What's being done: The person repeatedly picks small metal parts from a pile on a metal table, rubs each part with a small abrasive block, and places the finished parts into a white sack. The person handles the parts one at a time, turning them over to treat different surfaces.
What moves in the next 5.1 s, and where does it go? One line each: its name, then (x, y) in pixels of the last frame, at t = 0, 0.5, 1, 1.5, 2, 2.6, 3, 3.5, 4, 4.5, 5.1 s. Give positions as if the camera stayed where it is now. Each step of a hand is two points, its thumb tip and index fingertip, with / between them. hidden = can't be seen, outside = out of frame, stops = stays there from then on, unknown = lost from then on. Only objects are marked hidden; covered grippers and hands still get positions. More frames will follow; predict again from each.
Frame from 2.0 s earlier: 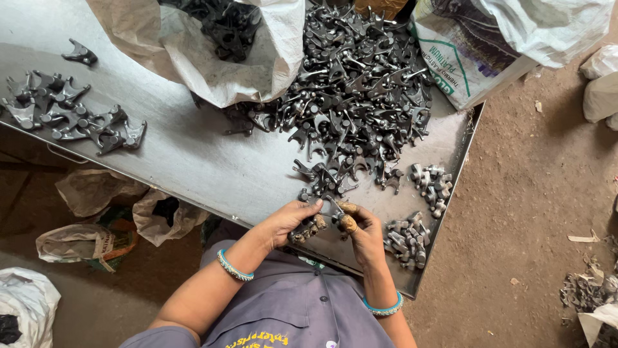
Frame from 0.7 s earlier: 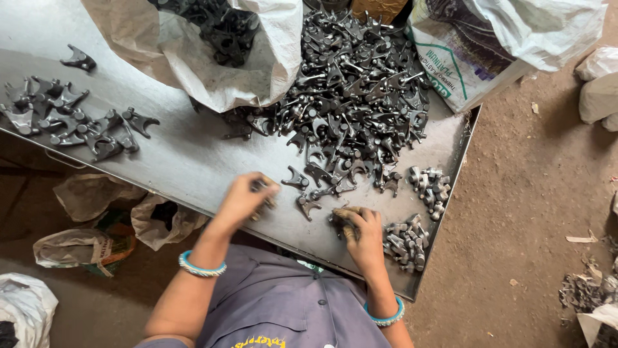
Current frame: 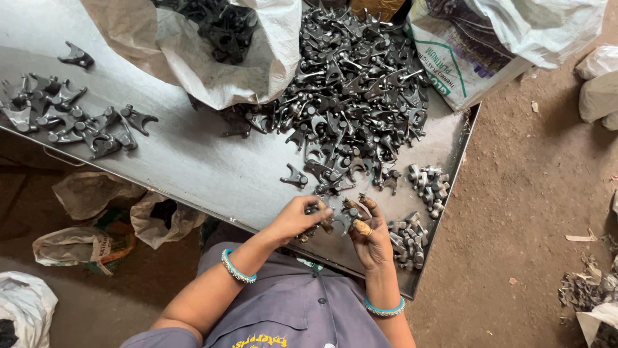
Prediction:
dark metal shift fork: (352, 210) (333, 208) (293, 200) (285, 194) (303, 213) (303, 222) (275, 197) (284, 207) (228, 76) hidden hidden
dark metal shift fork: (314, 204) (319, 202) (323, 201) (330, 219) (343, 214) (333, 209) (282, 185) (294, 198) (228, 56) hidden hidden
dark metal shift fork: (295, 177) (295, 177) (295, 177) (298, 182) (314, 204) (315, 205) (315, 207) (316, 205) (314, 205) (330, 204) (207, 148)
left hand: (331, 213)/(327, 216) (325, 200)/(330, 212) (301, 184)/(302, 184) (300, 192)/(297, 173) (318, 211)/(317, 199) (317, 194)/(324, 201) (275, 164)/(293, 165) (290, 176)/(304, 176) (199, 41)/(212, 36) (320, 195)/(317, 177) (210, 143)/(205, 146)
right hand: (360, 222)/(364, 199) (347, 219)/(345, 206) (323, 214)/(324, 197) (335, 237)/(333, 217) (342, 227)/(352, 208) (349, 216)/(347, 200) (315, 222)/(324, 202) (321, 222)/(331, 205) (318, 222)/(316, 209) (347, 210)/(345, 198) (314, 204)/(325, 183)

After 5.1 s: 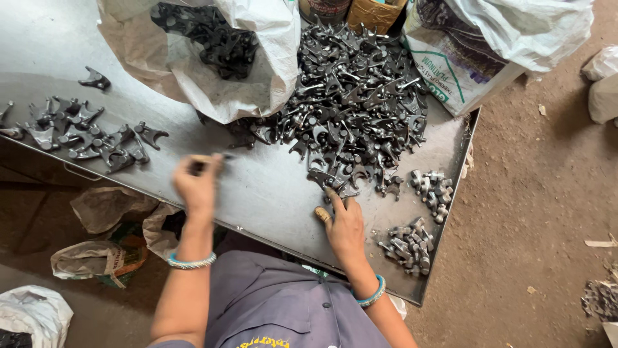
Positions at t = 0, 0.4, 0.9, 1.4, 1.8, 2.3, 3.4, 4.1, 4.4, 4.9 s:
dark metal shift fork: (214, 160) (125, 139) hidden hidden hidden hidden hidden hidden hidden hidden
dark metal shift fork: (333, 194) (340, 210) (344, 218) (339, 220) (313, 206) (308, 178) (285, 219) (279, 204) (317, 231) (318, 236)
dark metal shift fork: hidden hidden hidden hidden (362, 214) (342, 221) (306, 200) (148, 126) stops
dark metal shift fork: hidden hidden hidden hidden hidden (330, 184) (330, 201) stops
dark metal shift fork: hidden hidden hidden hidden hidden hidden (358, 218) (344, 224) (345, 225) (350, 224)
left hand: (218, 155)/(213, 159) (138, 142)/(113, 142) (319, 206)/(317, 187) (334, 210)/(332, 209) (308, 187)/(313, 189) (317, 186)/(312, 165) (301, 204)/(299, 207) (290, 184)/(293, 181) (338, 221)/(347, 206) (341, 220)/(335, 223)
right hand: (319, 213)/(329, 192) (339, 223)/(347, 215) (363, 215)/(350, 212) (358, 212)/(346, 213) (349, 211)/(357, 200) (333, 229)/(346, 222) (340, 219)/(355, 205) (342, 233)/(361, 220) (347, 237)/(361, 221) (364, 221)/(353, 214)

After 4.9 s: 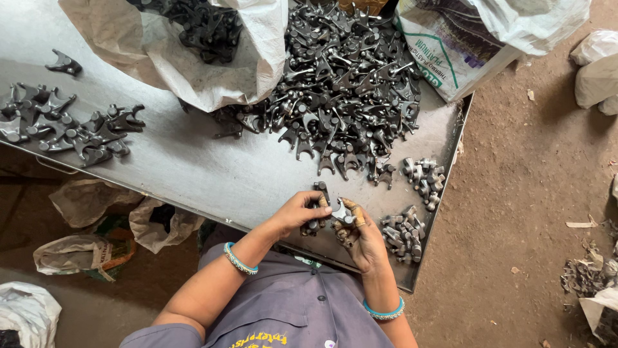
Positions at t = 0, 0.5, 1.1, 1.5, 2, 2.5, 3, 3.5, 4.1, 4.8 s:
dark metal shift fork: (310, 225) (310, 225) (311, 214) (311, 211) (282, 193) (304, 206) (310, 219) (172, 165) (287, 201) (304, 224)
dark metal shift fork: (321, 190) (321, 190) (321, 190) (321, 190) (326, 195) (344, 204) (332, 206) (162, 135) (145, 128) (145, 128)
dark metal shift fork: (342, 213) (339, 207) (347, 210) (317, 204) (284, 184) (308, 200) (315, 215) (172, 158) (286, 185) (310, 218)
dark metal shift fork: hidden hidden hidden hidden hidden hidden hidden (331, 156) (339, 203) (336, 202)
left hand: (333, 209)/(327, 212) (331, 208)/(325, 209) (317, 193)/(320, 198) (307, 181)/(322, 192) (283, 165)/(292, 172) (309, 183)/(317, 188) (324, 202)/(321, 205) (152, 133)/(155, 134) (306, 190)/(308, 176) (326, 197)/(322, 216)
right hand: (356, 209)/(345, 202) (358, 211)/(347, 204) (344, 219)/(366, 194) (329, 211)/(329, 195) (316, 203)/(329, 181) (354, 210)/(356, 184) (341, 211)/(345, 189) (317, 167)/(334, 146) (340, 216)/(352, 195) (349, 200)/(340, 205)

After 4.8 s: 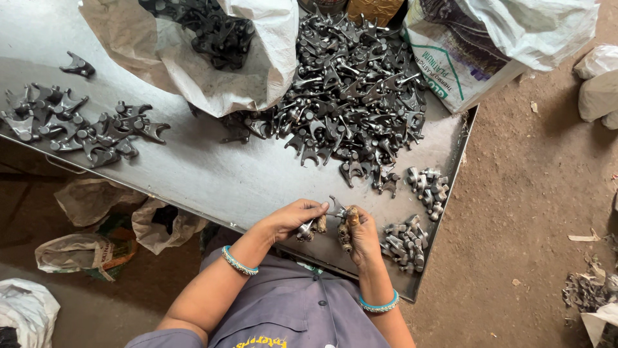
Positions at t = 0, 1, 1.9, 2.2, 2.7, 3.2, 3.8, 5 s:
dark metal shift fork: (339, 209) (189, 23) hidden hidden hidden hidden hidden hidden
dark metal shift fork: hidden (336, 191) (335, 207) (339, 206) (341, 205) (299, 226) (274, 218) hidden
left hand: (329, 204)/(324, 222) (213, 10)/(184, 3) (244, 155)/(239, 105) (260, 175)/(254, 129) (313, 213)/(316, 169) (299, 209)/(298, 204) (279, 223)/(274, 211) (273, 148)/(260, 101)
right hand: (352, 208)/(343, 212) (324, 202)/(340, 183) (341, 220)/(348, 201) (343, 222)/(354, 203) (345, 218)/(355, 204) (311, 224)/(315, 214) (296, 212)/(298, 187) (297, 209)/(298, 187)

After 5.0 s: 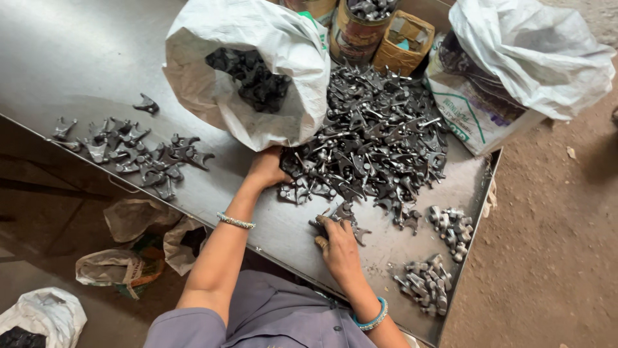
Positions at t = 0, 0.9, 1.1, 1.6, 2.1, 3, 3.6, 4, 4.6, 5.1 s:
dark metal shift fork: hidden hidden hidden hidden (382, 231) (358, 249) (340, 254) (177, 167) (160, 153) (160, 153)
dark metal shift fork: hidden hidden hidden hidden hidden hidden (355, 229) (354, 237) (355, 253) (357, 253)
left hand: (300, 181)/(290, 137) (249, 150)/(209, 128) (258, 139)/(245, 134) (312, 258)/(298, 199) (349, 233)/(322, 186) (348, 246)/(346, 237) (332, 243)/(327, 233) (182, 160)/(167, 158) (347, 241)/(349, 240) (348, 236)/(345, 246)
right hand: (318, 240)/(321, 219) (344, 257)/(354, 237) (342, 257)/(353, 238) (353, 260)/(363, 243) (367, 230)/(381, 221) (379, 252)/(365, 246) (346, 264)/(355, 251) (343, 245)/(357, 230) (365, 265)/(373, 242) (374, 249)/(364, 252)

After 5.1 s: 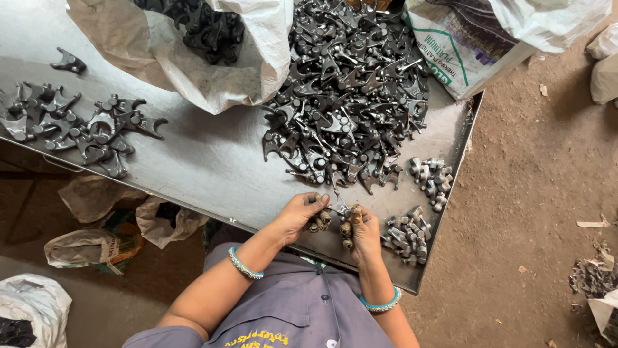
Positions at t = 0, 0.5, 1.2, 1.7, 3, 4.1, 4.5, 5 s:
dark metal shift fork: (338, 211) (304, 206) (313, 212) (311, 205) (313, 224) (287, 208) (297, 223) (310, 223)
dark metal shift fork: hidden (367, 176) (360, 213) (317, 201) (317, 220) (294, 205) (301, 220) (313, 218)
dark metal shift fork: hidden hidden hidden (338, 179) (342, 207) (318, 206) (323, 206) hidden
dark metal shift fork: hidden hidden hidden hidden hidden (343, 202) (357, 208) (318, 211)
left hand: (329, 195)/(326, 205) (303, 170)/(317, 191) (322, 187)/(326, 196) (320, 183)/(319, 190) (330, 209)/(326, 216) (301, 191)/(306, 195) (315, 211)/(322, 210) (316, 184)/(332, 203)
right hand: (356, 206)/(346, 208) (361, 186)/(373, 164) (371, 210)/(373, 195) (331, 184)/(341, 167) (354, 205)/(348, 192) (334, 211)/(346, 205) (371, 202)/(366, 203) (333, 219)/(342, 209)

